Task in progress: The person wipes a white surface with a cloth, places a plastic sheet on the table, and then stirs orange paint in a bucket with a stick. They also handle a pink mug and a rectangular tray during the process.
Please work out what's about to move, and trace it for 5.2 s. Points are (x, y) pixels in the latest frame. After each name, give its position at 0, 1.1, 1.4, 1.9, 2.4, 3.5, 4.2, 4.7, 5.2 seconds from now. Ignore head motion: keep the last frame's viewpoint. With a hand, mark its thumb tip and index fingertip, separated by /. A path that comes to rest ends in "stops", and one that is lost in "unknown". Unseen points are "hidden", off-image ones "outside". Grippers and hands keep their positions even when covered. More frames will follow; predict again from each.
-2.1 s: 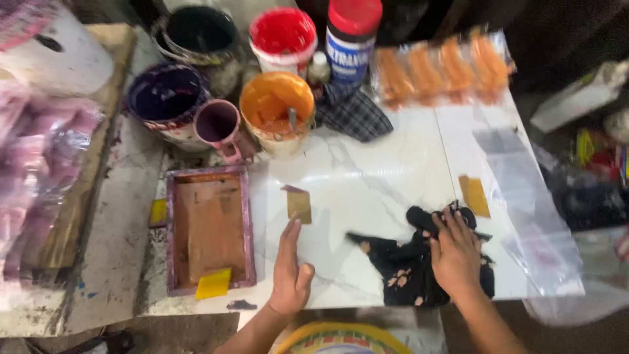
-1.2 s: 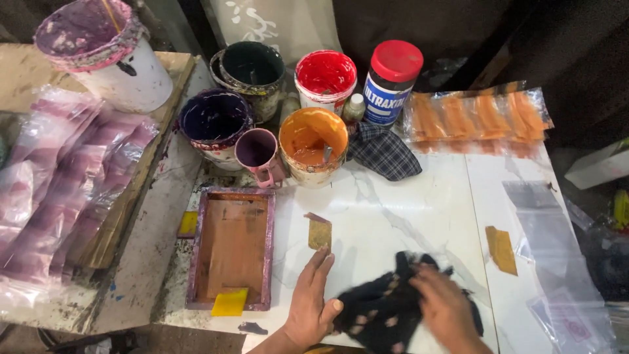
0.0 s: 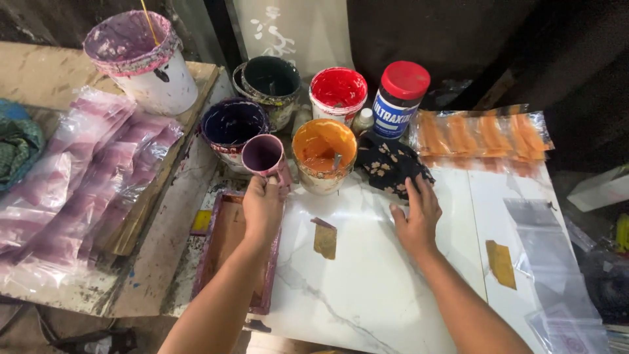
black floral cloth: (389, 165) (396, 170) (396, 170) (396, 170) (396, 170) (396, 170) (396, 170) (391, 163) (422, 169)
pink mug: (266, 161) (380, 258) (388, 263) (381, 257) (344, 231) (355, 245) (274, 183) (265, 152) (270, 158)
left hand: (272, 180)/(278, 184) (348, 292)/(359, 301) (358, 297)/(367, 310) (349, 294)/(363, 300) (331, 261)/(330, 262) (335, 281)/(338, 292) (270, 218)/(276, 228) (263, 174)/(268, 176) (268, 179)/(271, 182)
right hand: (393, 206)/(406, 179) (395, 307)/(390, 281) (396, 306)/(397, 305) (395, 302)/(394, 286) (397, 286)/(403, 258) (366, 288)/(371, 278) (412, 262)/(415, 272) (389, 184)/(402, 158) (455, 173)/(464, 155)

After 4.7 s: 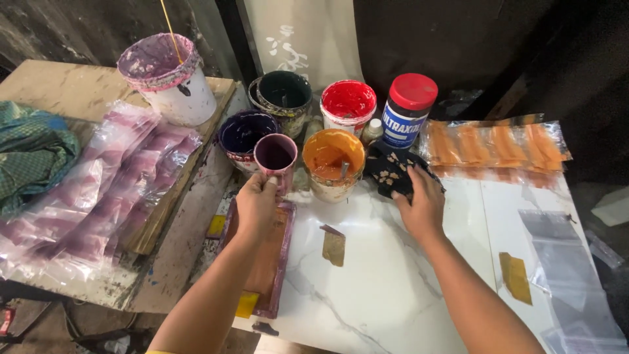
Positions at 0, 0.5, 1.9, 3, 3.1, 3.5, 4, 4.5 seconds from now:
black floral cloth: (398, 171) (429, 178) (453, 214) stops
dark plaid cloth: hidden (387, 170) (387, 161) (398, 148) (405, 144) (455, 128) (422, 233) (392, 260)
left hand: (273, 181)/(278, 183) (278, 185)/(281, 189) (283, 280)/(266, 276) (207, 288)/(194, 287) (226, 287)/(200, 278) (404, 249)/(387, 220) (404, 241)/(403, 234) (383, 270)/(387, 249)
right hand: (396, 192)/(410, 166) (464, 182)/(473, 164) (404, 169)/(402, 161) (427, 138)/(427, 131) (439, 132)/(437, 125) (502, 127)/(511, 114) (395, 285)/(404, 289) (377, 310)/(382, 274)

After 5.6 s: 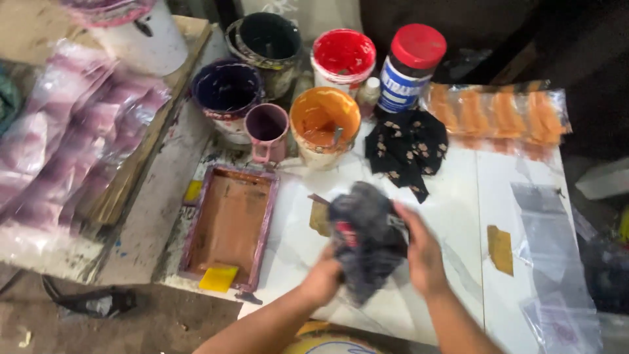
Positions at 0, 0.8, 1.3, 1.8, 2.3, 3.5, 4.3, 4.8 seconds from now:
dark plaid cloth: (366, 239) (439, 280) (450, 268) (441, 271) (411, 253) (461, 238) (456, 219) (424, 264)
left hand: (366, 253)/(378, 244) (382, 285)/(385, 271) (415, 290)/(390, 243) (415, 270)/(420, 263) (355, 270)/(346, 240) (355, 269)/(342, 236) (354, 268)/(341, 234) (407, 308)/(417, 261)
right hand: (416, 245)/(396, 209) (502, 273)/(511, 257) (503, 279)/(506, 259) (472, 266)/(518, 238) (371, 271)/(379, 236) (418, 220)/(442, 203) (408, 196)/(434, 180) (447, 281)/(461, 260)

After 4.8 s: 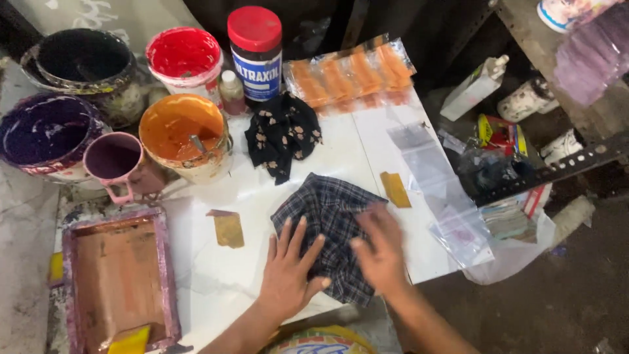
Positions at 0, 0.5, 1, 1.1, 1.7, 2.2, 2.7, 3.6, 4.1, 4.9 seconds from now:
dark plaid cloth: (332, 234) (341, 235) (341, 235) (341, 235) (341, 235) (363, 241) (320, 256) (294, 248) (327, 259) (342, 220)
left hand: (329, 281)/(324, 235) (335, 272)/(325, 233) (335, 272)/(323, 234) (335, 272)/(323, 233) (337, 266)/(326, 230) (295, 266)/(268, 229) (283, 269)/(253, 228) (237, 301)/(212, 253) (234, 302)/(213, 255) (241, 298)/(221, 251)
right hand: (355, 241)/(360, 217) (441, 236)/(475, 224) (429, 233)/(465, 219) (434, 229)/(468, 213) (390, 211)/(417, 180) (335, 249)/(345, 215) (294, 278)/(302, 236) (258, 260)/(263, 223) (285, 270)/(296, 232) (298, 209)/(320, 185)

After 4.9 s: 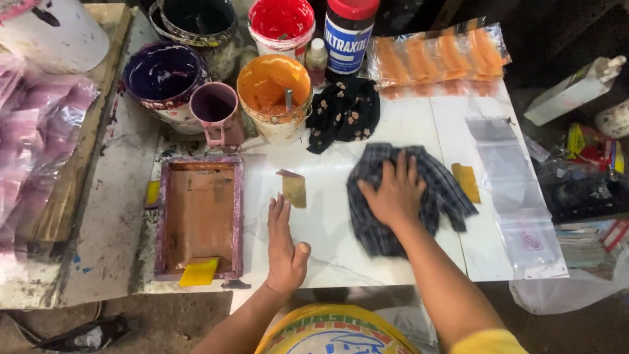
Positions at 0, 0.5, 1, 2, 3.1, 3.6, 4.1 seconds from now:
dark plaid cloth: (405, 199) (405, 243) (400, 154) (390, 193) (392, 153) (374, 236) (389, 254)
right hand: (360, 181)/(384, 163) (378, 229)/(408, 203) (376, 137)/(403, 124) (363, 174)/(384, 153) (366, 137)/(387, 123) (338, 224)/(358, 197) (357, 239)/(384, 215)

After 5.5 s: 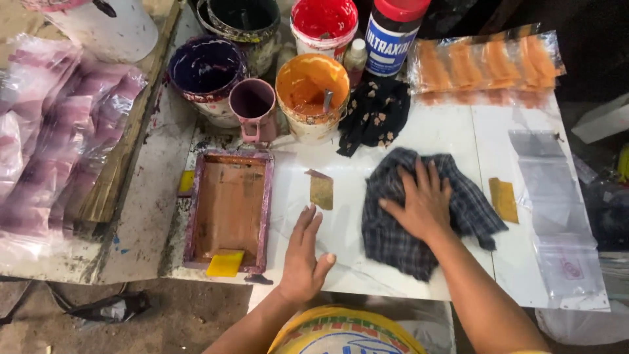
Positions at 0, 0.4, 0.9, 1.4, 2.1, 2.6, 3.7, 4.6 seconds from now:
dark plaid cloth: (425, 209) (408, 250) (381, 199) (377, 223) (414, 190) (434, 257) (415, 240) (373, 219)
left hand: (332, 255)/(320, 216) (328, 241)/(322, 216) (340, 247)/(322, 213) (342, 255)/(320, 211) (357, 254)/(338, 212) (359, 257)/(338, 214) (388, 276)/(364, 221) (373, 202)/(366, 194)
right hand: (381, 200)/(400, 167) (362, 257)/(371, 211) (340, 190)/(354, 157) (337, 217)/(351, 178) (376, 164)/(400, 140) (388, 245)/(410, 214) (409, 206)/(408, 209) (380, 247)/(387, 200)

